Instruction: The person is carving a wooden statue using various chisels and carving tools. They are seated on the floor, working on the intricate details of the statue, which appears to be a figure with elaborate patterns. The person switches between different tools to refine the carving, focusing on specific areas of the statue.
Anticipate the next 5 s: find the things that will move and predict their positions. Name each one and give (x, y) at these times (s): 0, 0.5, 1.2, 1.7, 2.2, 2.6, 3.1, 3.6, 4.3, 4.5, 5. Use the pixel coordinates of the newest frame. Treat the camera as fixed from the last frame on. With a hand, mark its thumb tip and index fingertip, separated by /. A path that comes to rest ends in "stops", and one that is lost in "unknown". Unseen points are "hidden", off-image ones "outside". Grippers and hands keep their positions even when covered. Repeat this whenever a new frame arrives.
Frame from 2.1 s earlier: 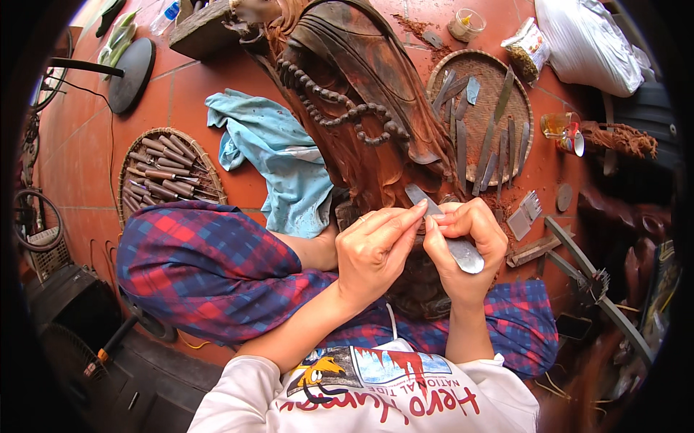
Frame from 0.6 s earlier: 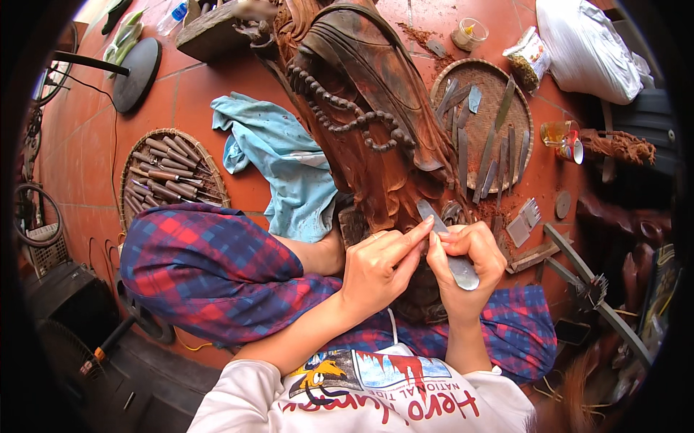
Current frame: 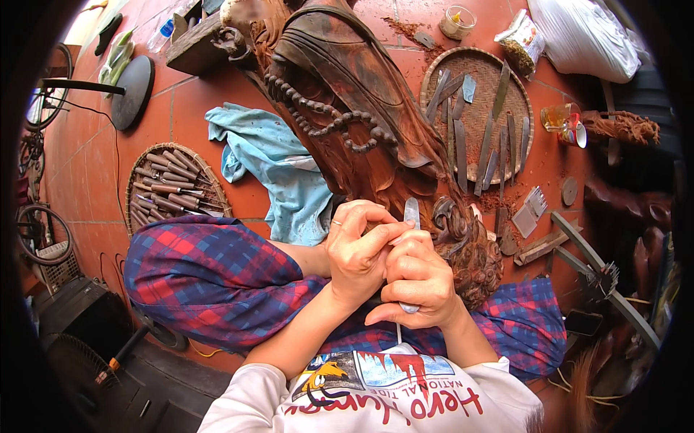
flat steel scraper blade: (412, 222) (410, 215) (410, 204) (417, 212) (417, 213) (408, 198) (413, 205) (416, 209) (438, 244) stops
left hand: (404, 238)/(403, 225) (401, 233)/(404, 219) (405, 227)/(409, 214) (410, 233)/(414, 219) (411, 233)/(414, 222) (405, 219)/(408, 204) (411, 225)/(413, 212) (412, 229)/(414, 219) (414, 232)/(418, 217) (418, 239)/(423, 235) (422, 232)/(452, 228)
right hand: (365, 335)/(395, 299) (372, 324)/(412, 292) (377, 291)/(416, 282) (389, 292)/(429, 285) (391, 292)/(433, 286) (395, 275)/(435, 270) (403, 275)/(439, 275) (404, 279)/(438, 279) (430, 255)/(422, 240) (443, 248)/(436, 230) (430, 237)/(423, 216)

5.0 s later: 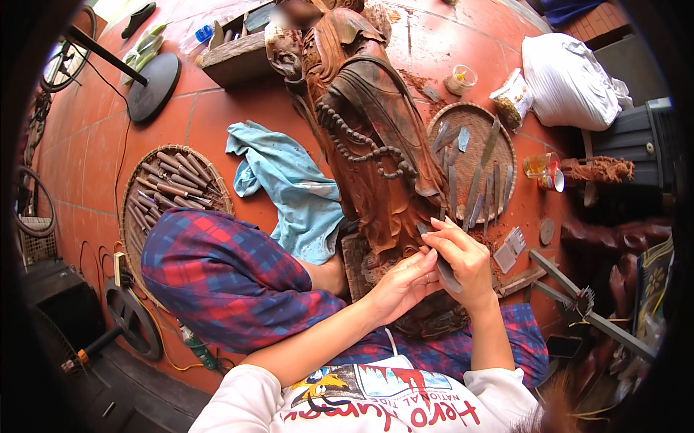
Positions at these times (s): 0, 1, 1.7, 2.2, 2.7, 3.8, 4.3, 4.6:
flat steel scraper blade: (440, 260) (446, 252) (446, 266) (445, 268) (420, 275) (416, 229) (419, 232) (421, 233)
left hand: (426, 250)/(449, 249) (431, 243)/(455, 238) (428, 253)/(455, 253) (430, 253)/(449, 258) (406, 269)/(413, 261) (403, 248)/(412, 231) (408, 255)/(418, 238) (408, 253)/(418, 237)
right hand: (431, 255)/(427, 237) (432, 248)/(429, 232) (433, 261)/(430, 243) (435, 260)/(434, 244) (386, 343)/(411, 322) (389, 299)/(417, 293) (399, 290)/(424, 290) (399, 287)/(424, 289)

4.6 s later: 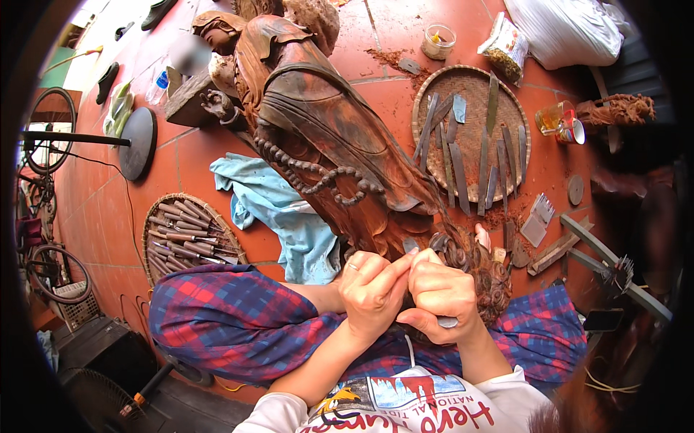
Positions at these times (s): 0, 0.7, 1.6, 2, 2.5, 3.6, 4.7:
flat steel scraper blade: (412, 248) (417, 255) (415, 256) (403, 245) (421, 252) (423, 257) (421, 263)
left hand: (405, 267)/(411, 250) (412, 273)/(415, 256) (407, 287)/(409, 258) (402, 281)/(402, 254) (414, 275)/(417, 259) (415, 275)/(421, 256) (415, 280)/(419, 261)
right hand: (387, 319)/(420, 314) (394, 320)/(428, 317) (376, 334)/(399, 328) (370, 327)/(398, 325) (383, 326)/(426, 322) (390, 345)/(426, 323) (386, 340)/(416, 327)

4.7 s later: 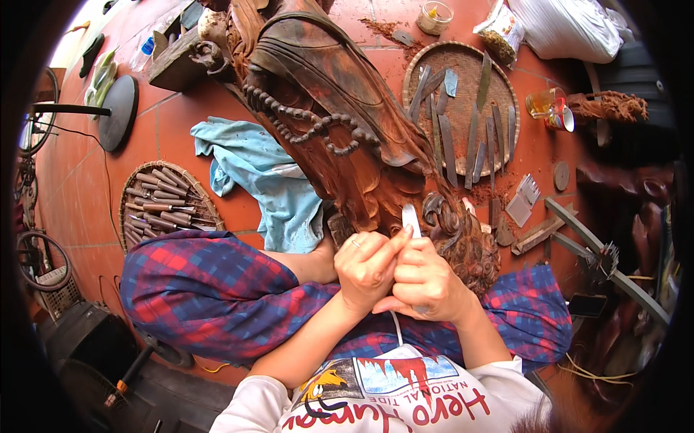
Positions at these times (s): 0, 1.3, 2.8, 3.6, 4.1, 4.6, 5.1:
flat steel scraper blade: (412, 227) (411, 218) (415, 219) (425, 266) (418, 240) (426, 249) (409, 214)
left hand: (404, 247)/(410, 225) (401, 240)/(410, 220) (409, 246)/(416, 219) (413, 236)/(412, 208) (414, 226)/(408, 196) (412, 230)/(411, 208) (402, 235)/(402, 219)
right hand: (374, 310)/(407, 296) (374, 302)/(405, 288) (377, 296)/(401, 281) (384, 279)/(413, 266) (385, 263)/(412, 251) (387, 265)/(415, 260) (372, 309)/(403, 282)

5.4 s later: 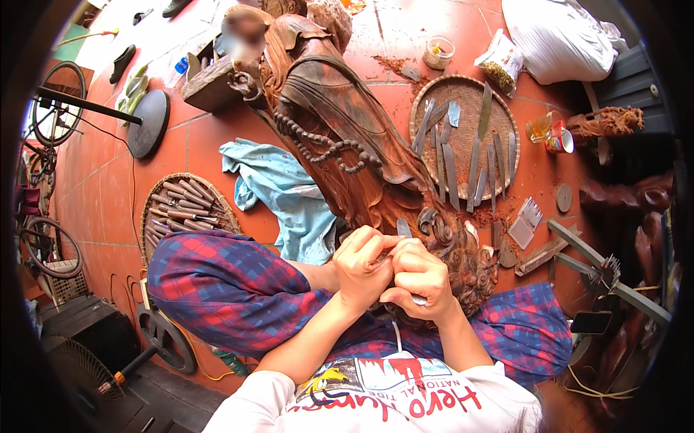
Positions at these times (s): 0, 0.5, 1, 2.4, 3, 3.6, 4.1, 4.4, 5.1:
flat steel scraper blade: (404, 232) (399, 216) (407, 224) (411, 226) (409, 226) (409, 226) (407, 221) (406, 218) (409, 228)
left hand: (394, 247)/(395, 239) (392, 238)/(393, 228) (397, 241)/(397, 233) (404, 244)/(403, 239) (403, 245)/(401, 240) (404, 245)/(402, 238) (403, 240)/(403, 233) (403, 236)/(402, 230) (403, 245)/(403, 241)
right hand: (372, 303)/(400, 288) (369, 284)/(394, 278) (370, 290)/(402, 281) (379, 287)/(404, 283) (377, 284)/(406, 282) (378, 283)/(406, 281) (377, 281)/(407, 278) (378, 278)/(409, 277) (379, 291)/(409, 284)

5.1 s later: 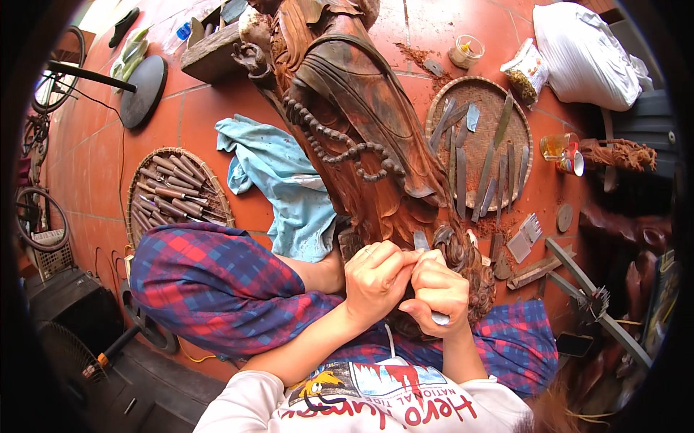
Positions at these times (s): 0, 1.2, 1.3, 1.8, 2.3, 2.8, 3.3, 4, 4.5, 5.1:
flat steel scraper blade: (422, 244) (420, 241) (423, 244) (417, 233) (423, 244) (422, 243) (438, 301) (465, 303) (433, 267) (433, 242)
left hand: (411, 258)/(412, 254) (408, 255)/(409, 253) (410, 259)/(410, 258) (409, 253)/(407, 249) (414, 258)/(412, 255) (411, 257)/(411, 255) (421, 287)/(427, 280) (453, 358)/(437, 355) (479, 351)/(501, 321) (497, 318)/(503, 302)
right hand: (385, 310)/(415, 304) (382, 308)/(411, 305) (385, 309)/(413, 306) (378, 307)/(413, 301) (380, 311)/(417, 304) (383, 308)/(412, 302) (410, 329)/(424, 307) (446, 320)/(444, 308) (440, 279)/(447, 258) (441, 275)/(448, 256)

